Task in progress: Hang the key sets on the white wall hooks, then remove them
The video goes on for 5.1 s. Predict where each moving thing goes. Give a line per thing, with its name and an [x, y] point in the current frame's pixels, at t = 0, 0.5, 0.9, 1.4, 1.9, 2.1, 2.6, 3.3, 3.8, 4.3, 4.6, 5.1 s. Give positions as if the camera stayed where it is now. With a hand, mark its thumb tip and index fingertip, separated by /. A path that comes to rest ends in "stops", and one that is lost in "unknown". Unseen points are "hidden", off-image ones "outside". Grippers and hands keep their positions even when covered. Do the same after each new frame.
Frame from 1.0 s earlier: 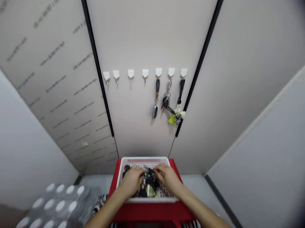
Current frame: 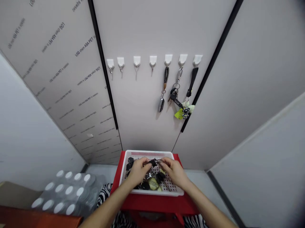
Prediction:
black-headed keys with silver clasp: hidden hidden [154, 172] [156, 169] [154, 165] [154, 164] [153, 150] [152, 85] [151, 87] stops
left hand: [152, 165]/[151, 168] [143, 155]/[142, 155] [144, 166]/[148, 165] [151, 174]/[154, 168] [152, 156]/[151, 155] [153, 156]/[152, 153] [154, 146]/[156, 144] [150, 80]/[152, 84] [147, 91]/[149, 91] [139, 162]/[144, 162] [138, 165]/[143, 159] [141, 164]/[145, 159]
right hand: [161, 164]/[160, 168] [161, 182]/[156, 173] [157, 178]/[154, 170] [160, 167]/[161, 168] [155, 167]/[154, 161] [154, 163]/[153, 161] [155, 142]/[154, 142] [151, 72]/[150, 73] [154, 84]/[152, 82] [152, 166]/[149, 165] [149, 167]/[147, 166] [156, 157]/[154, 161]

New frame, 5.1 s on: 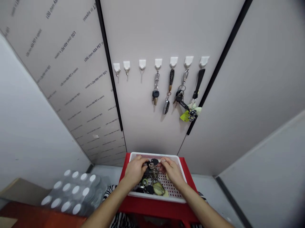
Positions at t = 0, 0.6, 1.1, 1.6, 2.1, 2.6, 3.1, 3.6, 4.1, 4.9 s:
bunch of small black keys with long silver key: [153, 165] [151, 164] [153, 165] [150, 160] [150, 152] [139, 94] [141, 71] [140, 79] [140, 83] [140, 83]
left hand: [146, 166]/[150, 161] [150, 162]/[151, 163] [152, 165]/[154, 165] [149, 156]/[151, 158] [148, 151]/[150, 149] [134, 95]/[135, 94] [134, 71]/[136, 72] [135, 79]/[136, 81] [138, 117]/[140, 118] [142, 165]/[143, 166]
right hand: [161, 160]/[159, 164] [157, 164]/[156, 160] [157, 163]/[155, 163] [159, 159]/[156, 156] [153, 148]/[152, 151] [142, 89]/[141, 91] [143, 64]/[142, 66] [144, 72]/[142, 74] [147, 110]/[145, 111] [152, 169]/[150, 170]

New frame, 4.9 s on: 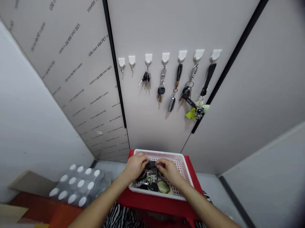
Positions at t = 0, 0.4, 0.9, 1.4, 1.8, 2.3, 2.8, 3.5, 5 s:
key set with round yellow-green charm: [157, 182] [158, 174] [163, 169] [159, 159] [157, 154] [150, 145] [140, 115] [132, 83] [133, 87]
left hand: [146, 162]/[148, 164] [145, 154]/[146, 156] [147, 156]/[148, 157] [158, 159]/[158, 157] [155, 151]/[158, 154] [149, 134]/[151, 136] [138, 103]/[138, 105] [130, 71]/[131, 72] [147, 175]/[150, 174]
right hand: [157, 166]/[155, 167] [162, 158]/[160, 157] [168, 154]/[167, 152] [162, 147]/[162, 145] [161, 145]/[162, 143] [153, 139]/[149, 137] [141, 102]/[141, 105] [133, 69]/[132, 72] [156, 171]/[154, 174]

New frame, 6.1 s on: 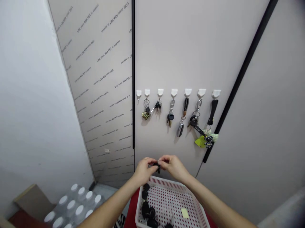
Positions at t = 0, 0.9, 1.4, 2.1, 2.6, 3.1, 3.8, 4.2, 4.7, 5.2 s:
key set with black strap and green tags: [208, 131] [208, 131] [208, 131] [208, 131] [208, 131] [208, 131] [208, 131] [210, 132] [221, 122] [183, 178]
black-headed keys with silver clasp: [171, 114] [171, 114] [171, 114] [171, 114] [171, 114] [171, 114] [171, 114] [171, 114] [177, 113] [178, 102]
small ring of black keys: [157, 167] [137, 107] stops
left hand: [156, 168]/[158, 163] [135, 102]/[136, 103] [135, 100]/[136, 101] [146, 159]/[149, 159] unknown
right hand: [159, 162]/[158, 165] [139, 103]/[138, 101] [140, 103]/[137, 102] [159, 157]/[156, 158] unknown

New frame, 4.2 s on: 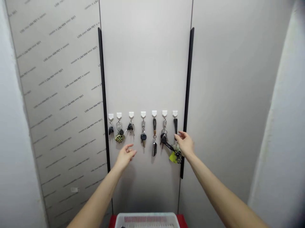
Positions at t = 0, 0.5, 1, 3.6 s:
key set with black strap and green tags: [176, 148] [181, 138] [158, 207] hidden
black-headed keys with silver clasp: [143, 134] [147, 134] [145, 124] hidden
left hand: [137, 151]/[134, 145] [149, 135]/[147, 134] [143, 119]/[145, 119] [143, 204]/[144, 194]
right hand: [175, 135]/[176, 134] [179, 124]/[177, 128] [153, 186]/[153, 193] [154, 130]/[153, 132]

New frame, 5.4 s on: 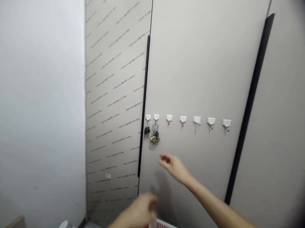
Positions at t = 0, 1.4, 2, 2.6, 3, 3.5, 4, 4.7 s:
right hand: [161, 163]/[160, 162] outside [204, 200]/outside [210, 168]/[217, 196] outside outside outside outside

